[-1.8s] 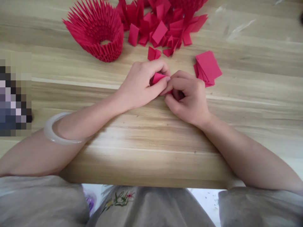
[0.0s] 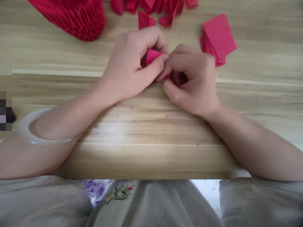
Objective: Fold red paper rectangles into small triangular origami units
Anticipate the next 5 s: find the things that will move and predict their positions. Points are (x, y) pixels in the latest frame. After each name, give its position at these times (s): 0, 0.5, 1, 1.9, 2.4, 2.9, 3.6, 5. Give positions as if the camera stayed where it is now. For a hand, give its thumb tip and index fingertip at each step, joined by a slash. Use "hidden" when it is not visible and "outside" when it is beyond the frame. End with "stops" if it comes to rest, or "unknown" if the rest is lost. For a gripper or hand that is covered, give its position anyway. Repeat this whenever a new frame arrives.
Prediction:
partly folded red paper strip: (156, 60) (155, 61) (152, 61) (153, 59) (153, 59) (153, 58) (158, 44) (168, 70)
left hand: (163, 59)/(165, 61) (162, 60)/(163, 62) (160, 58)/(161, 64) (161, 60)/(161, 64) (161, 59)/(161, 65) (161, 60)/(161, 64) (162, 24)/(155, 37) (169, 23)/(163, 54)
right hand: (168, 78)/(161, 84) (167, 78)/(161, 83) (167, 79)/(158, 83) (167, 79)/(157, 82) (166, 80)/(157, 83) (166, 80)/(157, 82) (169, 75)/(157, 78) (165, 52)/(165, 65)

